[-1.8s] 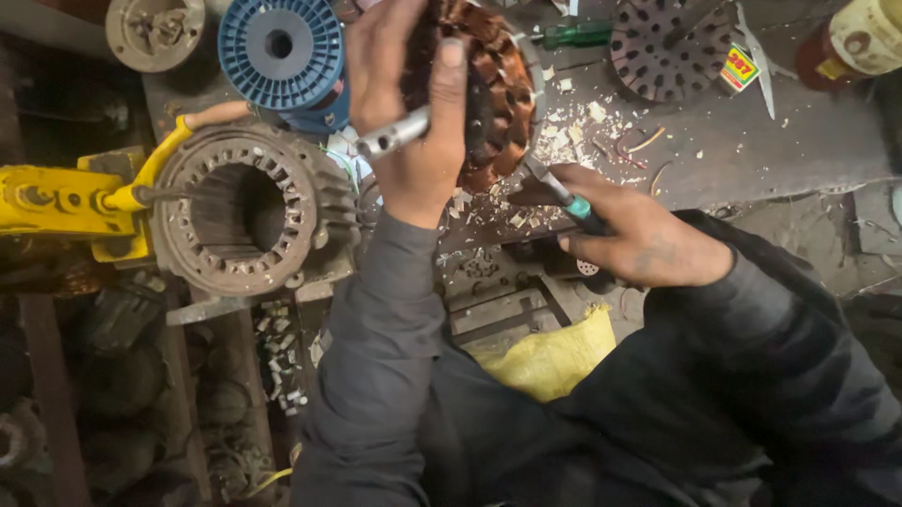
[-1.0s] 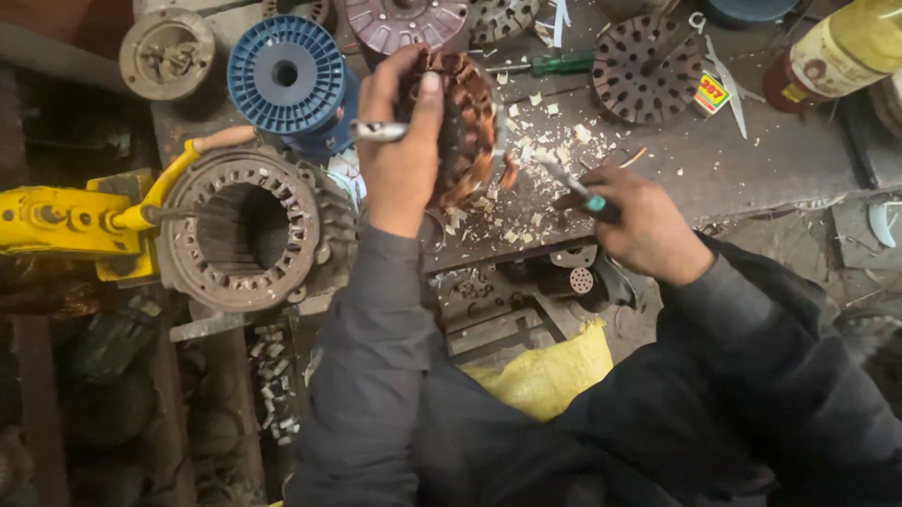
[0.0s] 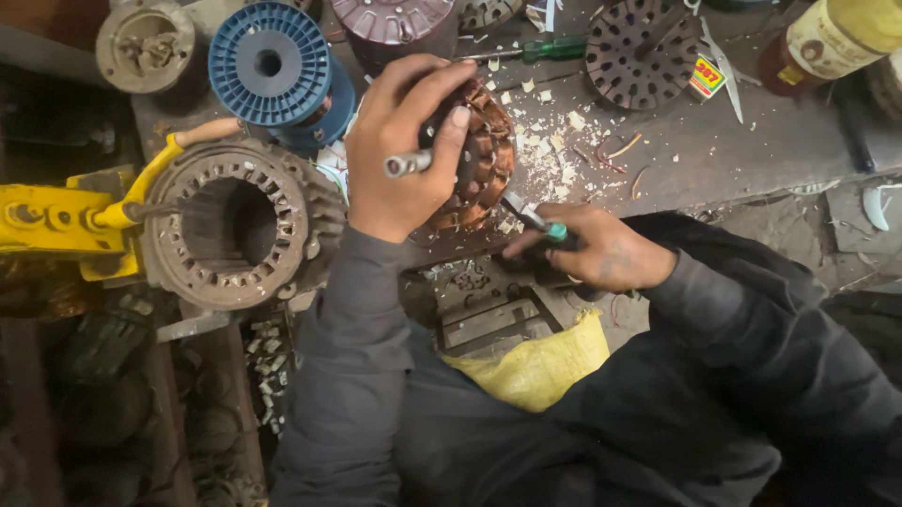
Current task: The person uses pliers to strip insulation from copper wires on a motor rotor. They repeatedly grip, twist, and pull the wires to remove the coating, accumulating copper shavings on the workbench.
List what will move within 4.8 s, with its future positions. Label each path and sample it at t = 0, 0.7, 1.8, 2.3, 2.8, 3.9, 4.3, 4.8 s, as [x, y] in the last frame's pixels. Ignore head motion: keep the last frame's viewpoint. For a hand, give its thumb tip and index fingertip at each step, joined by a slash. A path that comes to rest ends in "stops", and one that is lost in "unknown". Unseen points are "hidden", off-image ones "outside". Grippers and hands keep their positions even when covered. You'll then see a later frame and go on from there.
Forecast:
copper-wound motor rotor with shaft: [459, 155] [443, 134] [469, 166] [511, 188] [515, 183] [521, 189] stops
pliers with green and black handles: [550, 230] [574, 189] [581, 207] [611, 226] [613, 220] [623, 226] [617, 235] [613, 237]
left hand: [461, 114]/[463, 71] [424, 83]/[408, 53] [486, 139]/[459, 109] [531, 163]/[504, 129] [530, 160]/[505, 134] [547, 173]/[519, 129] [540, 177]/[524, 126] [542, 189]/[521, 139]
right hand: [557, 258]/[516, 243] [584, 222]/[564, 184] [594, 231]/[588, 212] [626, 245]/[626, 231] [620, 245]/[617, 222] [620, 241]/[642, 208] [653, 263]/[642, 237] [634, 274]/[622, 239]

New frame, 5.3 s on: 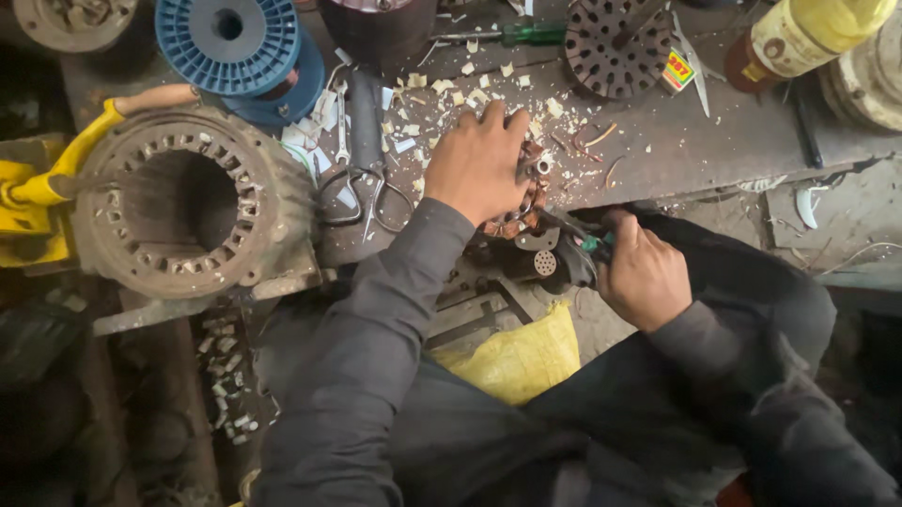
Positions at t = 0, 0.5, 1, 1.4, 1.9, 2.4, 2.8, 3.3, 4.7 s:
left hand: [520, 176]/[515, 121] [521, 178]/[514, 125] [526, 170]/[520, 122] [535, 173]/[524, 123] [525, 173]/[522, 118] [526, 170]/[524, 123] [533, 177]/[524, 121] [527, 169]/[522, 115] [532, 149]/[520, 120]
right hand: [600, 257]/[611, 218] [567, 248]/[581, 235] [612, 276]/[605, 256] [602, 267]/[595, 247] [576, 247]/[609, 242] [581, 258]/[600, 240] [611, 272]/[592, 247] [586, 252]/[593, 239] [591, 265]/[575, 251]

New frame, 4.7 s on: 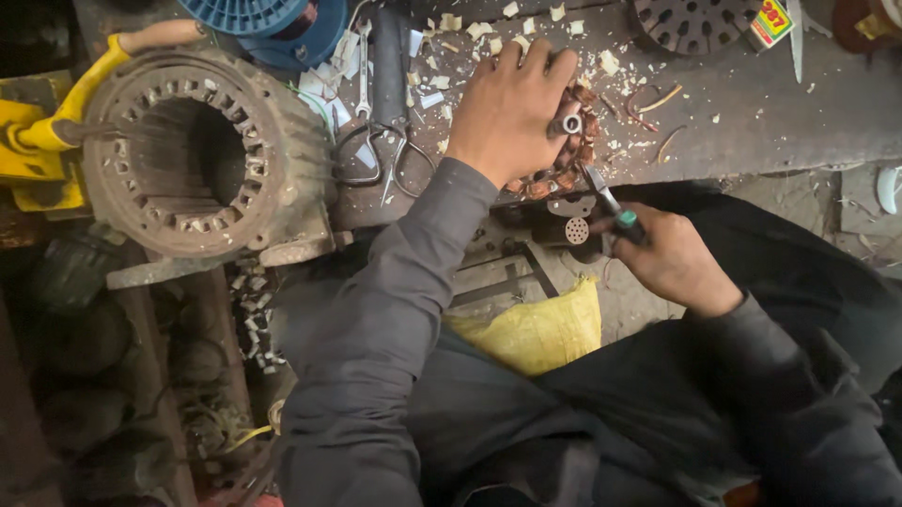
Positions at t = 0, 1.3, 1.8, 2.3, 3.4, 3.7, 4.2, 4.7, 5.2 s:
copper-wound motor rotor with shaft: [547, 141] [544, 134] [558, 110] [522, 70] [500, 82] [528, 76] [577, 83] [579, 92] [564, 109]
pliers with green and black handles: [622, 214] [639, 207] [676, 177] [613, 189] [632, 108] [683, 121] [700, 120] [693, 125] [756, 102]
left hand: [568, 107]/[558, 70] [560, 102]/[555, 58] [566, 58]/[562, 30] outside [502, 38]/outside [540, 55]/outside [555, 137]/outside [608, 151]/[617, 32] [589, 155]/[593, 88]
right hand: [621, 243]/[604, 226] [656, 240]/[648, 206] [633, 212]/[639, 189] [614, 232]/[580, 161] [659, 141]/[646, 117] [703, 156]/[700, 132] [716, 153]/[711, 134] [716, 152]/[713, 147] [760, 120]/[750, 119]

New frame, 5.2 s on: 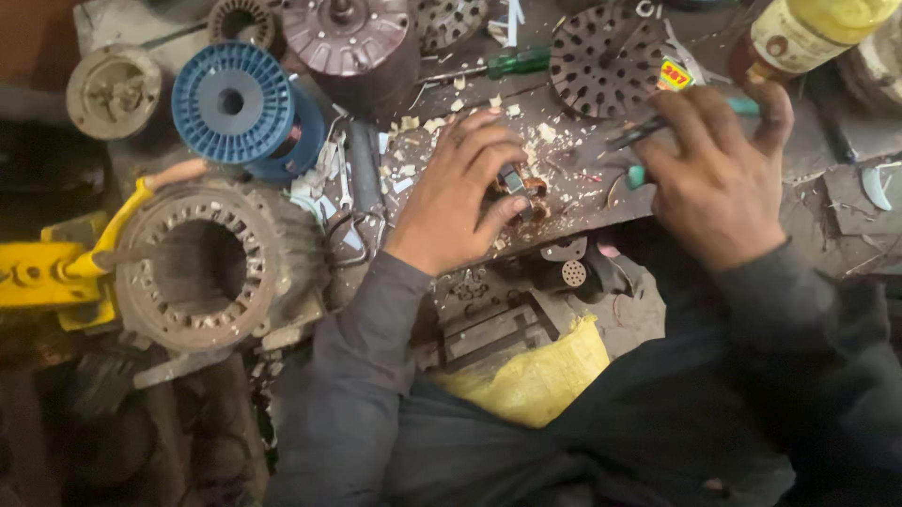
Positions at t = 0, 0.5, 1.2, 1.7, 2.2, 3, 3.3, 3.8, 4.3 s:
copper-wound motor rotor with shaft: [502, 172] [516, 176] [523, 185] [537, 190] [541, 188] [571, 157] [531, 165] [492, 183] [499, 185]
pliers with green and black handles: [655, 141] [606, 211] [608, 229] [642, 187] [635, 216] [673, 173] [639, 176] [610, 186] [625, 180]
left hand: [531, 204]/[521, 152] [547, 224]/[546, 156] [557, 241]/[582, 153] [573, 226]/[590, 159] [565, 235]/[592, 135] [597, 203]/[600, 123] [559, 204]/[547, 124] [523, 227]/[512, 164] [534, 228]/[520, 175]
right hand: [664, 154]/[654, 155] [618, 244]/[596, 209] [637, 262]/[597, 226] [665, 202]/[657, 184] [649, 248]/[637, 247] [696, 187]/[695, 176] [660, 200]/[649, 179] [617, 219]/[611, 189] [608, 239]/[605, 215]

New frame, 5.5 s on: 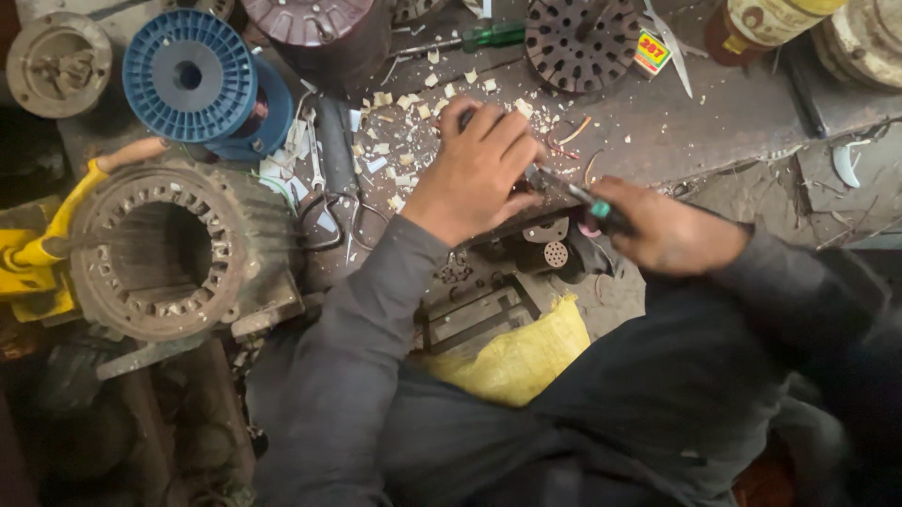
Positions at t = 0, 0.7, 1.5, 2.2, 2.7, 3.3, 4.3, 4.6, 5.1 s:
copper-wound motor rotor with shaft: [500, 163] [489, 180] [522, 148] [492, 161] [493, 186] [529, 187] [524, 199] [514, 188] [479, 171]
pliers with green and black handles: [592, 206] [583, 208] [613, 178] [607, 188] [584, 225] [619, 214] [611, 251] [609, 196] [636, 176]
left hand: [537, 205]/[538, 158] [528, 185]/[524, 177] [532, 204]/[545, 90] [522, 209]/[513, 160] [526, 234]/[527, 191] [552, 237]/[560, 181] [548, 252]/[570, 214] [551, 234]/[551, 178] [493, 187]/[464, 147]
right hand: [613, 241]/[579, 207] [594, 239]/[577, 199] [591, 210]/[617, 188] [628, 228]/[612, 195] [622, 262]/[594, 226] [633, 237]/[636, 214] [611, 276]/[618, 265] [622, 209]/[635, 206] [641, 207]/[634, 189]

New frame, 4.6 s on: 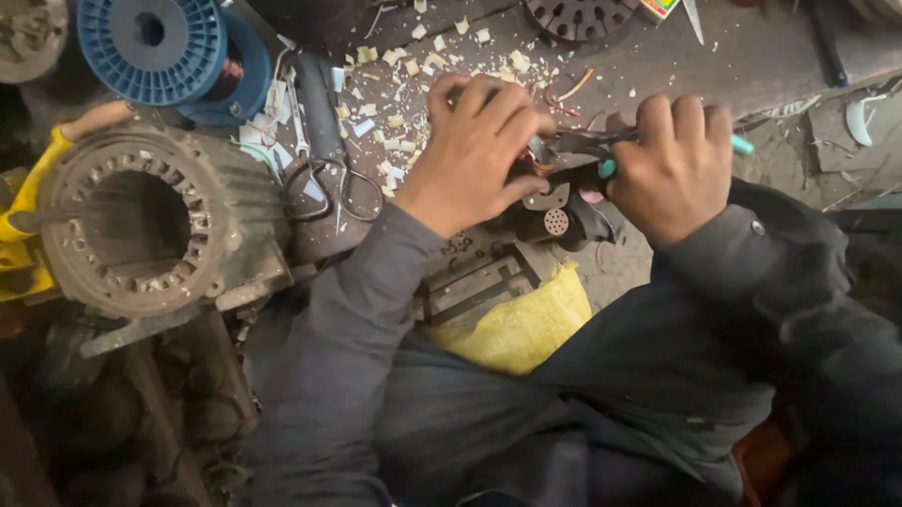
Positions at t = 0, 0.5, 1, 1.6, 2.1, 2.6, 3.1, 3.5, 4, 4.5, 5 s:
copper-wound motor rotor with shaft: [507, 141] [470, 122] [455, 135] [470, 149] [484, 162] [491, 145] [489, 135] [497, 140] [503, 127] [493, 138] [500, 117]
pliers with green and black handles: [609, 151] [638, 128] [600, 150] [587, 158] [584, 197] [596, 179] [604, 148] [601, 183] [608, 141] [581, 187] [592, 127]
left hand: [546, 191]/[546, 128] [485, 140]/[452, 95] [444, 138]/[466, 116] [514, 183]/[483, 136] [516, 202]/[505, 163] [527, 181]/[522, 132] [534, 173]/[532, 114] [535, 180]/[539, 128] [542, 161]/[537, 90] [520, 181]/[534, 130] [524, 165]/[527, 86]
right hand: [622, 164]/[636, 161] [642, 162]/[635, 143] [580, 192]/[582, 173] [599, 204]/[579, 148] [613, 232]/[580, 185] [616, 209]/[578, 175] [631, 175]/[611, 145] [607, 214]/[558, 200] [607, 155]/[616, 148] [597, 217]/[585, 208] [598, 159]/[590, 134]

